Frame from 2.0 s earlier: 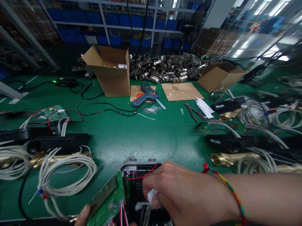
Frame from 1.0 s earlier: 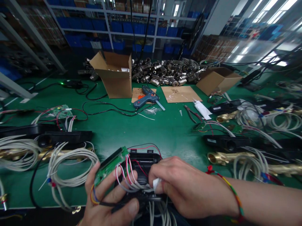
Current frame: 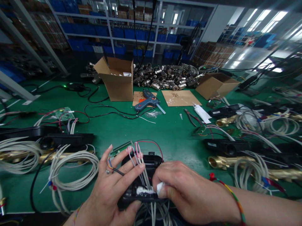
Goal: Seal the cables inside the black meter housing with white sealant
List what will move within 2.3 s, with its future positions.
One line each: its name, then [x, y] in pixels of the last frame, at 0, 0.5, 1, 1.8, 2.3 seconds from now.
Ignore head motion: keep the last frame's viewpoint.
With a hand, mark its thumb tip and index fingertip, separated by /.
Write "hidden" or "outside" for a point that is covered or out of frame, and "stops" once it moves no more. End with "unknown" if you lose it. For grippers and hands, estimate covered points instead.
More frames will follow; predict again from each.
squeezed white sealant tube: [160, 188] [160, 193] [163, 191] [163, 186] [168, 181]
right hand: [165, 193]/[158, 197] [168, 200]/[160, 204] [170, 192]/[163, 201] [167, 191]/[163, 196] [166, 184]/[163, 188]

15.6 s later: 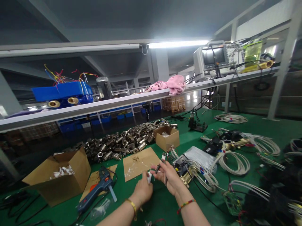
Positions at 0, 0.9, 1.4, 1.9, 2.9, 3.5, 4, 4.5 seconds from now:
red-handled cutting pliers: [160, 164] [164, 151] [166, 150] [171, 150] [172, 151] [170, 150] [160, 149] [158, 150]
full white sealant tube: [149, 178] [141, 156] [143, 176] [146, 166] [151, 146] [160, 138] [147, 142] [146, 145]
left hand: [148, 185]/[149, 176] [139, 161]/[138, 158] [142, 184]/[142, 178] unknown
right hand: [158, 161]/[160, 162] [164, 148]/[164, 152] [164, 148]/[166, 151] [171, 146]/[171, 149] [172, 146]/[172, 149] [169, 147]/[169, 150] [160, 148]/[159, 150] [157, 150]/[157, 152]

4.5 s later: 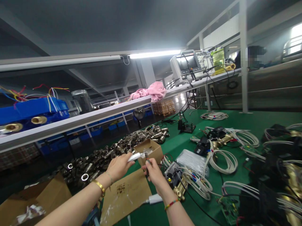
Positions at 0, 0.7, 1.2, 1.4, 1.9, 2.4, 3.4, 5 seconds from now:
red-handled cutting pliers: [147, 161] [144, 161] [141, 160] [142, 161] [143, 161] [141, 162] outside outside
full white sealant tube: [134, 157] [132, 158] [135, 151] [136, 150] [120, 155] [97, 176] hidden hidden
left hand: [133, 162]/[131, 161] [131, 164]/[129, 164] [134, 154]/[131, 153] [134, 153]/[132, 151] [117, 159]/[115, 158] [93, 184]/[94, 183] unknown
right hand: [147, 162]/[146, 164] [144, 162]/[144, 165] [143, 154]/[140, 160] [143, 155]/[140, 161] [144, 157]/[137, 159] [142, 159]/[139, 166] unknown

